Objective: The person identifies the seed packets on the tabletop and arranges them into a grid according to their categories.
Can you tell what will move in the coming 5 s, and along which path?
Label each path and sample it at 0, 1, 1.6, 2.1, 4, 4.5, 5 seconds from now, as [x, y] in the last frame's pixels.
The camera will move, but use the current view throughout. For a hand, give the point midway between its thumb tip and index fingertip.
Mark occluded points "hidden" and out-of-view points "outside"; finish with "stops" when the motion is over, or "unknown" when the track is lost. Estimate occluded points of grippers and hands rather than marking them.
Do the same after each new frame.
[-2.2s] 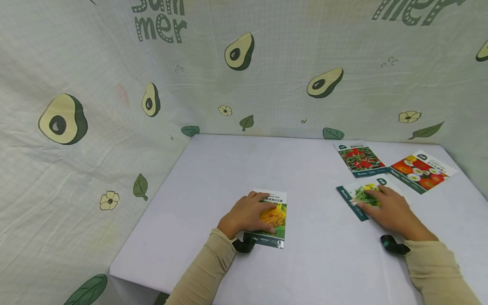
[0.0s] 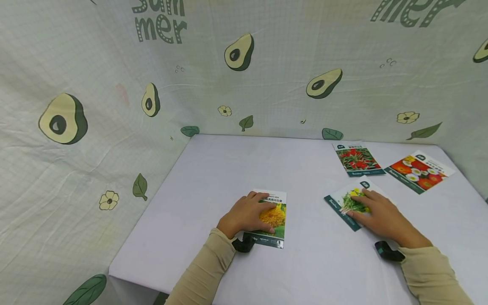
yellow dandelion seed packet: [358, 202] [352, 203] [349, 204] [348, 206] [340, 208] [339, 210] [337, 212]
right hand: [354, 208] [352, 211] [346, 211] [344, 212] [336, 217] stops

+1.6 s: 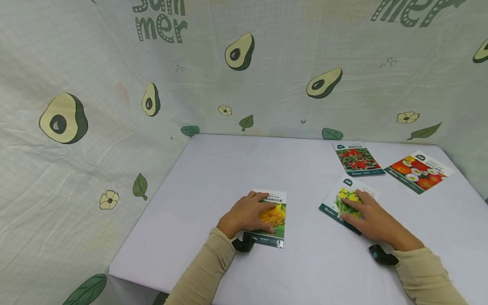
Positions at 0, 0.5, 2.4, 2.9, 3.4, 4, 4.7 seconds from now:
yellow dandelion seed packet: [348, 204] [348, 206] [340, 208] [339, 210] [337, 212] [334, 215] [333, 219]
right hand: [346, 211] [344, 212] [336, 217] [335, 218] [334, 219] [332, 221] [330, 223]

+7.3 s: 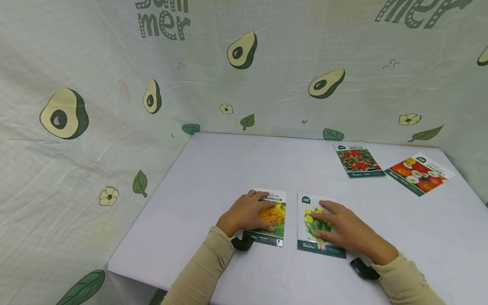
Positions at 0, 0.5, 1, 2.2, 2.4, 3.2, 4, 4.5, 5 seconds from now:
right hand: [316, 229] [313, 230] [312, 230] [309, 229] [309, 229] [308, 229] [309, 229] [313, 222] [322, 208]

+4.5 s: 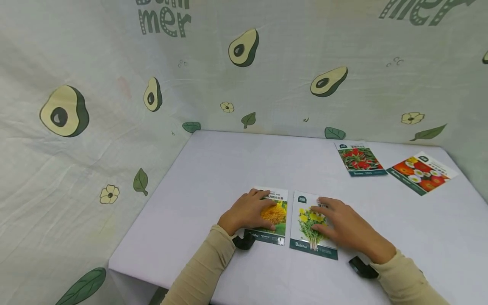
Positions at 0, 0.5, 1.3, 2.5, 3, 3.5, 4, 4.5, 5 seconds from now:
right hand: [315, 221] [324, 207] [340, 184] [359, 167] stops

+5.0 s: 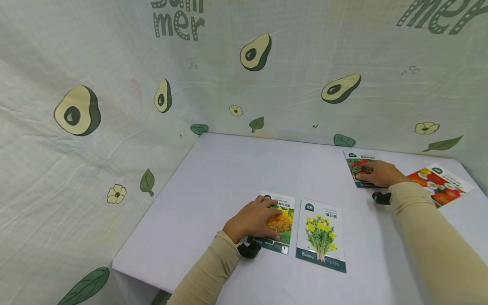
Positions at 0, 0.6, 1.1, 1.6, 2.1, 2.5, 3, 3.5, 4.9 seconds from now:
red chili pepper seed packet: [366, 169] [365, 169] [365, 169] [363, 169] [362, 169] [360, 169] [358, 170] [355, 169] [343, 170]
right hand: [367, 172] [366, 173] [365, 173] [364, 173] [362, 173] [360, 173] [356, 173] [353, 172] [341, 173]

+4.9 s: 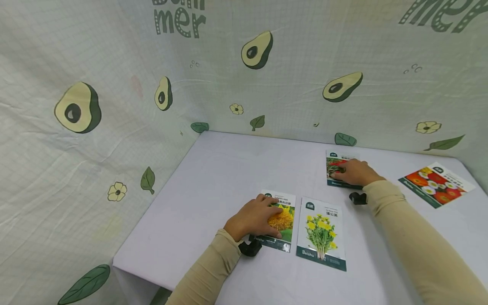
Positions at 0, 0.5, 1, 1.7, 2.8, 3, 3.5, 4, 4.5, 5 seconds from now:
red chili pepper seed packet: [344, 169] [335, 169] [322, 170] [309, 170] [297, 170] [295, 170] [292, 170] [289, 170] stops
right hand: [342, 172] [332, 173] [319, 173] [307, 173] [295, 172] [293, 173] [291, 171] [288, 171] stops

